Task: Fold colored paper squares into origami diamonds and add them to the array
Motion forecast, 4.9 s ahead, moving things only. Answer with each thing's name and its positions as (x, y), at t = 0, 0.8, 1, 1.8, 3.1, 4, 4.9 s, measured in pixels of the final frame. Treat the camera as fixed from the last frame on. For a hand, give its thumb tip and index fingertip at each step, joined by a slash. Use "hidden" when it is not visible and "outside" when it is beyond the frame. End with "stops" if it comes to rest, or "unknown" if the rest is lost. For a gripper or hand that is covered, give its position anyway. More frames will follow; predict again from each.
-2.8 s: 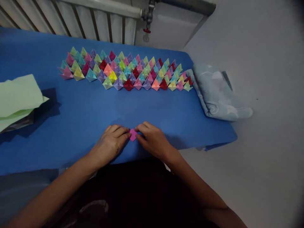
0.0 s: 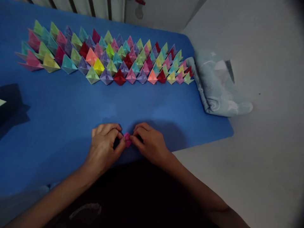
left hand: (125, 135)/(122, 140) (118, 146)/(126, 139) (120, 148)/(127, 139) (112, 149)/(123, 141) (123, 134)/(125, 136) (123, 136)/(123, 138) (122, 145)/(126, 142)
right hand: (130, 134)/(133, 138) (134, 135)/(135, 139) (131, 135)/(131, 139) (127, 136)/(127, 139) (139, 134)/(142, 130) (129, 133)/(126, 134) (130, 142)/(128, 141)

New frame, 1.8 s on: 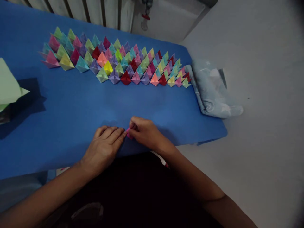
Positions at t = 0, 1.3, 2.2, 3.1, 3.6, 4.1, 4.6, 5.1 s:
magenta origami paper: (128, 132) (129, 134) (131, 127) (130, 131) stops
left hand: (118, 139)/(128, 133) (128, 128)/(129, 130) (129, 127)/(129, 129) (127, 136)/(131, 134) (128, 132)/(128, 133) (128, 130)/(127, 133) (127, 129)/(127, 133) (127, 128)/(125, 133)
right hand: (131, 130)/(132, 131) (143, 126)/(146, 124) (134, 126)/(131, 127) (134, 134)/(132, 134) (135, 133)/(131, 132) (133, 129)/(134, 134) (132, 129)/(134, 130) (133, 129)/(134, 131)

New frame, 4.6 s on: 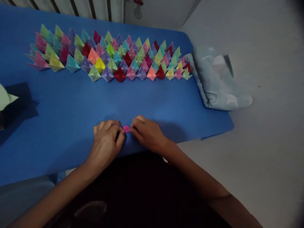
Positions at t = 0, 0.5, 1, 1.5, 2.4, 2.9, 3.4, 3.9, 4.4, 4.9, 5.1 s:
magenta origami paper: (126, 129) (126, 129) (126, 129) (126, 128) (125, 130) (123, 130) (124, 131) (127, 130) (127, 131) (122, 71) (121, 76)
left hand: (123, 129)/(124, 133) (123, 128)/(122, 133) (122, 128)/(121, 132) (121, 128)/(120, 129) (118, 141)/(128, 132) (115, 142)/(123, 133) (111, 143)/(123, 135) (109, 144)/(123, 136) (117, 141)/(123, 132) (128, 74)/(125, 75) (123, 72)/(121, 78)
right hand: (129, 128)/(131, 129) (130, 129)/(131, 130) (130, 126)/(132, 131) (130, 125)/(132, 130) (129, 126)/(129, 128) (125, 128)/(126, 129) (124, 131)/(125, 131) (128, 131)/(129, 129) (130, 133)/(130, 133) (128, 77)/(128, 72) (124, 80)/(124, 74)

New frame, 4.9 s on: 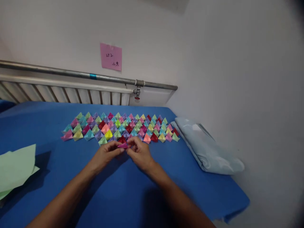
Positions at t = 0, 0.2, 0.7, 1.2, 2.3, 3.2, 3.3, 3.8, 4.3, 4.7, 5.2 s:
magenta origami paper: (124, 146) (123, 146) (121, 146) (119, 148) (118, 154) (117, 152) (116, 152) (121, 158) (119, 159) (119, 160) (119, 161)
left hand: (127, 149)/(126, 147) (125, 146)/(123, 148) (121, 144)/(118, 148) (118, 147)/(116, 147) (117, 147)/(115, 148) (116, 148)/(116, 145) (115, 148)/(116, 144) (120, 156)/(124, 147) (118, 158)/(122, 156) (119, 157)/(120, 158) (119, 157)/(120, 158)
right hand: (128, 149)/(128, 146) (125, 149)/(126, 144) (121, 146)/(124, 150) (121, 151)/(121, 154) (120, 152)/(118, 153) (122, 153)/(120, 156) (122, 155)/(121, 159) (123, 157)/(121, 157) (123, 157)/(122, 158) (122, 157)/(121, 159) (121, 157)/(121, 162)

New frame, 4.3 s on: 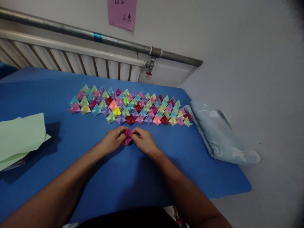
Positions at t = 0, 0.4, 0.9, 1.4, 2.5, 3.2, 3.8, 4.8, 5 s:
magenta origami paper: (128, 137) (127, 138) (127, 139) (124, 134) (129, 139) (131, 139) (129, 138) (129, 142) (129, 143)
left hand: (127, 136)/(130, 134) (128, 135)/(128, 136) (127, 135)/(128, 136) (123, 132)/(126, 127) (129, 136)/(131, 137) (129, 134)/(131, 132) (126, 135)/(127, 139) stops

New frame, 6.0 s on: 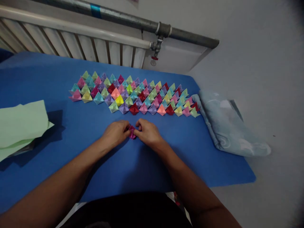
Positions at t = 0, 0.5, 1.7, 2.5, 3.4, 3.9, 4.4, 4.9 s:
left hand: (130, 131)/(129, 132) (128, 130)/(125, 134) (128, 130)/(125, 131) (132, 139)/(132, 142) (128, 132)/(126, 133) (127, 137)/(126, 131) (120, 131)/(120, 123) (126, 131)/(124, 129)
right hand: (134, 130)/(136, 128) (138, 131)/(138, 130) (139, 130)/(141, 127) (140, 139)/(135, 140) (135, 129)/(133, 126) (134, 126)/(135, 126) (134, 121)/(131, 121) (132, 129)/(131, 128)

